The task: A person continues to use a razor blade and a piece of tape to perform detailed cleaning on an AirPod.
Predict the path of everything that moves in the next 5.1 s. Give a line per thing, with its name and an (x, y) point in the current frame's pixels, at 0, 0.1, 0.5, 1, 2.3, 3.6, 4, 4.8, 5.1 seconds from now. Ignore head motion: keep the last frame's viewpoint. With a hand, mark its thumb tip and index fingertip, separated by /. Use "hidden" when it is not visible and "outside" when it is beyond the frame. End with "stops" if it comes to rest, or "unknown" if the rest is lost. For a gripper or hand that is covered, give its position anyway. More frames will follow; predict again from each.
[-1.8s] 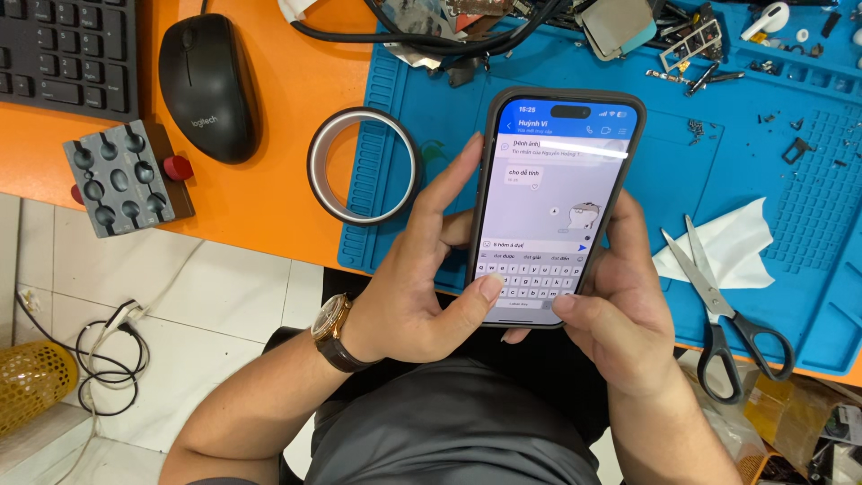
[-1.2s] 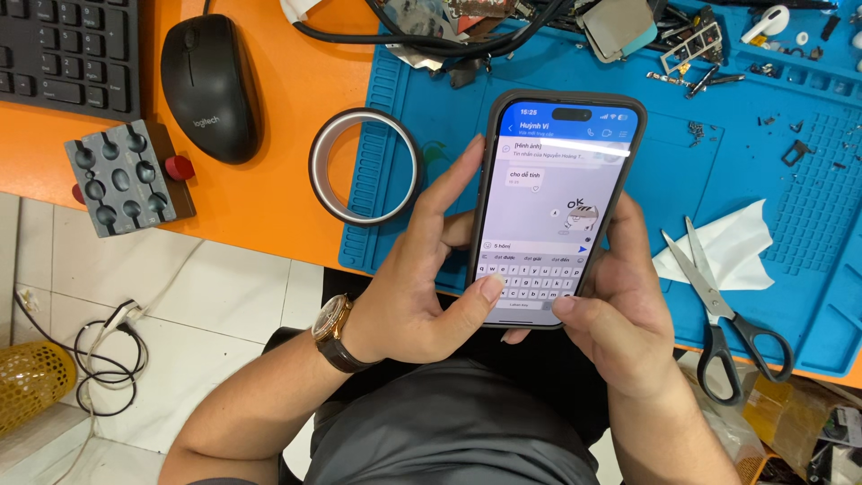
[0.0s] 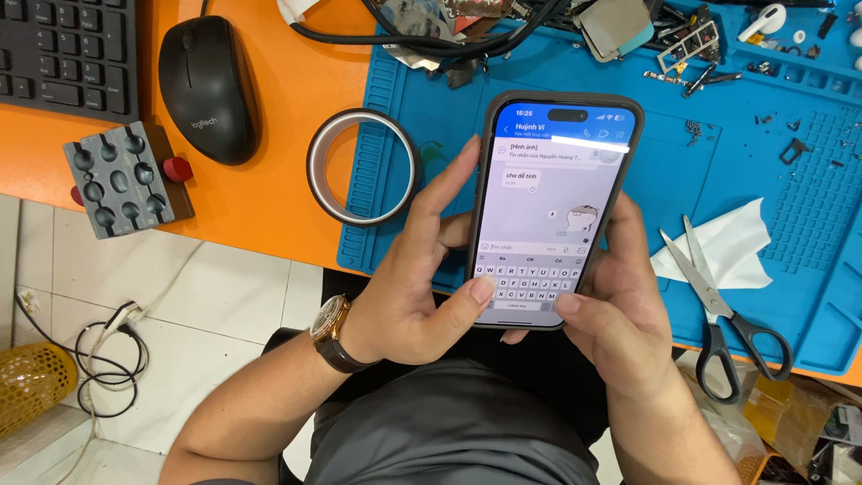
left hand: (493, 290)/(469, 162) (493, 290)/(469, 162) (497, 294)/(472, 161) (517, 309)/(479, 156) (512, 287)/(469, 159) (498, 299)/(477, 159) (511, 295)/(477, 163) (501, 292)/(473, 168) (499, 288)/(473, 165)
right hand: (563, 303)/(596, 185) (555, 295)/(596, 185) (558, 291)/(598, 183) (541, 294)/(597, 191) (523, 307)/(586, 191) (553, 303)/(596, 184) (537, 300)/(588, 194) (568, 293)/(597, 184) (565, 301)/(596, 184)

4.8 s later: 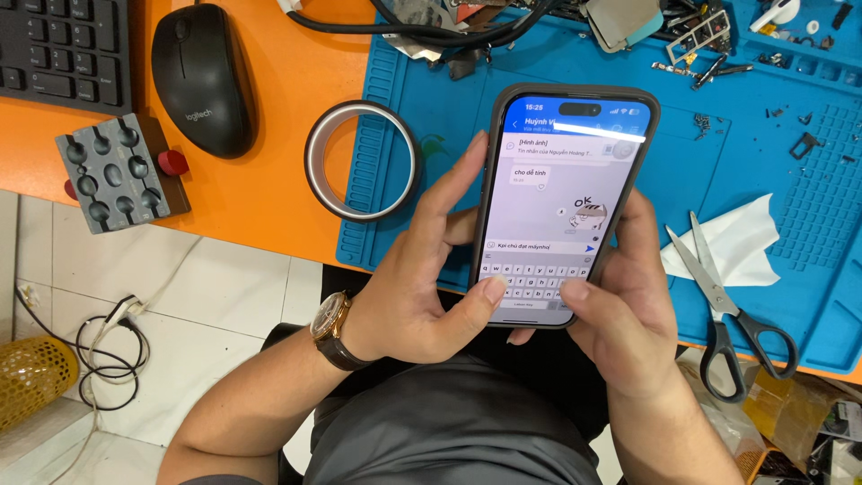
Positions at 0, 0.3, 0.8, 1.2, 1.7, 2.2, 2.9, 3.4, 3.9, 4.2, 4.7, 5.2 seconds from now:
left hand: (503, 291)/(476, 163) (502, 288)/(475, 160) (503, 287)/(473, 158) (504, 287)/(472, 154) (504, 287)/(472, 153) (504, 284)/(473, 154) (503, 287)/(471, 156) (503, 285)/(473, 156) (495, 287)/(471, 157) (513, 303)/(476, 154) (511, 289)/(475, 149) (521, 289)/(472, 149)
right hand: (572, 292)/(602, 180) (569, 300)/(601, 180) (565, 301)/(602, 180) (564, 305)/(590, 185) (563, 302)/(602, 180) (560, 302)/(597, 180) (558, 304)/(593, 181) (558, 305)/(600, 182) (559, 307)/(596, 181) (552, 303)/(591, 187) (536, 305)/(597, 185) (540, 301)/(595, 182)

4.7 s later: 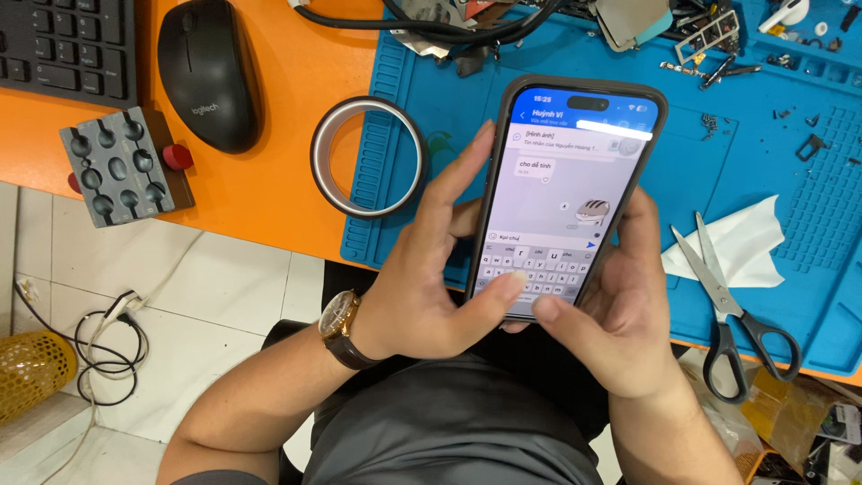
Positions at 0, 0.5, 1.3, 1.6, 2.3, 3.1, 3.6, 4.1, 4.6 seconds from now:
right hand: (544, 304)/(606, 185) (547, 300)/(603, 182) (548, 304)/(600, 188) (551, 302)/(605, 184) (541, 290)/(600, 189) (545, 303)/(600, 187) (550, 302)/(594, 185) (544, 297)/(598, 185) (555, 285)/(605, 185)

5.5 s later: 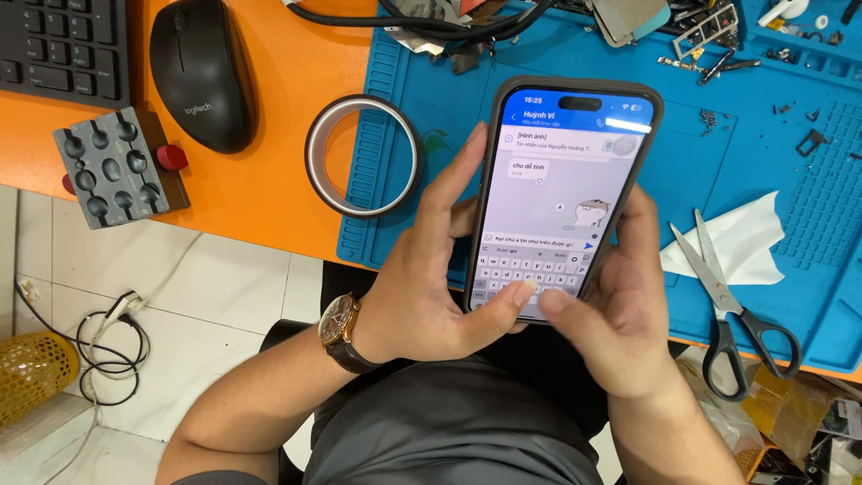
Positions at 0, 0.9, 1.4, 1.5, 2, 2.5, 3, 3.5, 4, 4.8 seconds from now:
smartphone in dark case: (558, 202) (558, 201) (564, 208) (561, 213) (810, 40) outside (665, 34) stops
roll of amber tape: (364, 155) (364, 155) (364, 155) (364, 155) (364, 155) (364, 155) (364, 155) (364, 155) (364, 164) (543, 409)
left hand: (527, 299)/(478, 151) (527, 300)/(477, 151) (527, 312)/(487, 156) (522, 314)/(490, 152) (483, 328)/(529, 227) (497, 320)/(537, 251) (495, 325)/(525, 270) (461, 174)/(445, 91) (418, 219)/(375, 91) outside/(577, 336)
right hand: (549, 295)/(603, 181) (545, 297)/(599, 183) (619, 267)/(599, 192) (638, 261)/(601, 196) outside outside outside (705, 368)/(744, 305) (643, 323)/(669, 307) (558, 431)/(559, 367)

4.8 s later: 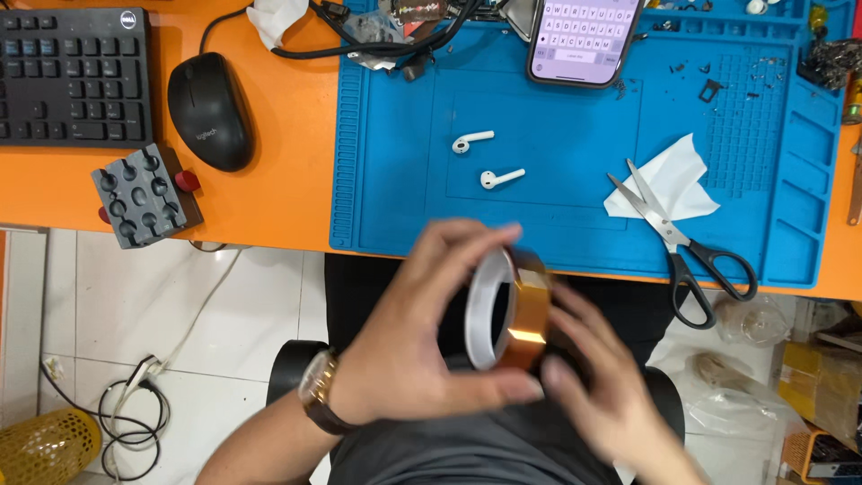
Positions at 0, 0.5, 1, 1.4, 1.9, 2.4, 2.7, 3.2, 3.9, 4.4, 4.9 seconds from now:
roll of amber tape: (509, 313) (500, 355) (536, 391) (547, 377) (593, 440) (614, 475) (607, 464) (604, 458) (605, 458) (602, 451) (584, 434)
white AirPod earbud: (470, 140) (470, 140) (470, 140) (476, 128) (505, 219) (586, 425) (582, 437) (583, 449) (582, 451) (584, 455) (574, 439)
left hand: (531, 397)/(520, 238) (407, 291)/(389, 245) (470, 257)/(464, 247) (472, 144)/(470, 125) (513, 260)/(521, 224) (581, 475)/(582, 446) outside/(578, 463) outside/(579, 477) outside/(577, 478) outside outside/(563, 450)
right hand: (550, 373)/(543, 318) (510, 404)/(494, 310) (571, 443)/(529, 335) (585, 420)/(534, 324) outside/(565, 386) outside/(582, 419) outside/(583, 420) outside/(588, 436) outside/(585, 434) outside/(585, 437) (591, 471)/(583, 448)

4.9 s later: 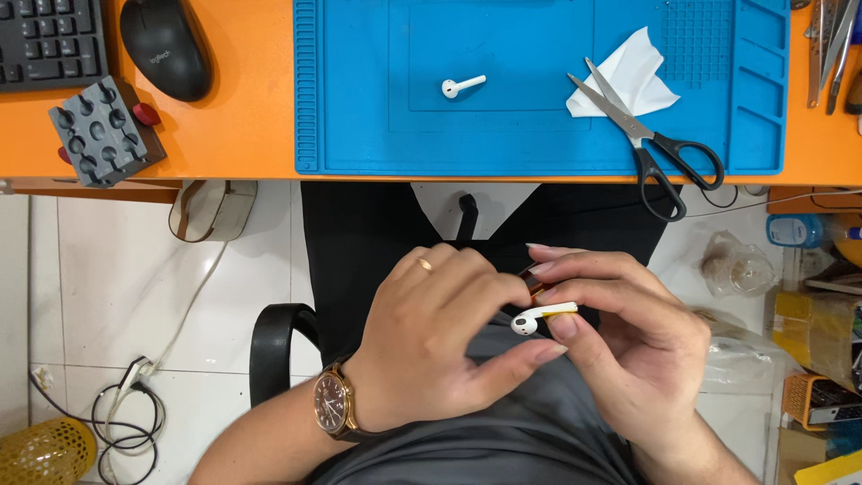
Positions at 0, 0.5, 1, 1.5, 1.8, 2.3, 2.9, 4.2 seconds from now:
roll of amber tape: (548, 303) (553, 296) (548, 292) (525, 275) (549, 288) (561, 327) (569, 335) (578, 340)
white AirPod earbud: (541, 315) (550, 322) (553, 329) (542, 294) (550, 286) (500, 245) (540, 311) (542, 323)
left hand: (555, 351)/(524, 306) (532, 323)/(512, 349) (540, 330)/(519, 343) (551, 324)/(528, 309) (542, 313)/(526, 295) (493, 274)/(486, 264) (526, 345)/(519, 339) (541, 352)/(525, 308)
right hand: (553, 323)/(545, 307) (550, 337)/(547, 318) (534, 329)/(544, 288) (558, 316)/(555, 292) (561, 298)/(568, 290) (589, 324)/(586, 320) (573, 327)/(593, 304) (536, 355)/(605, 299)

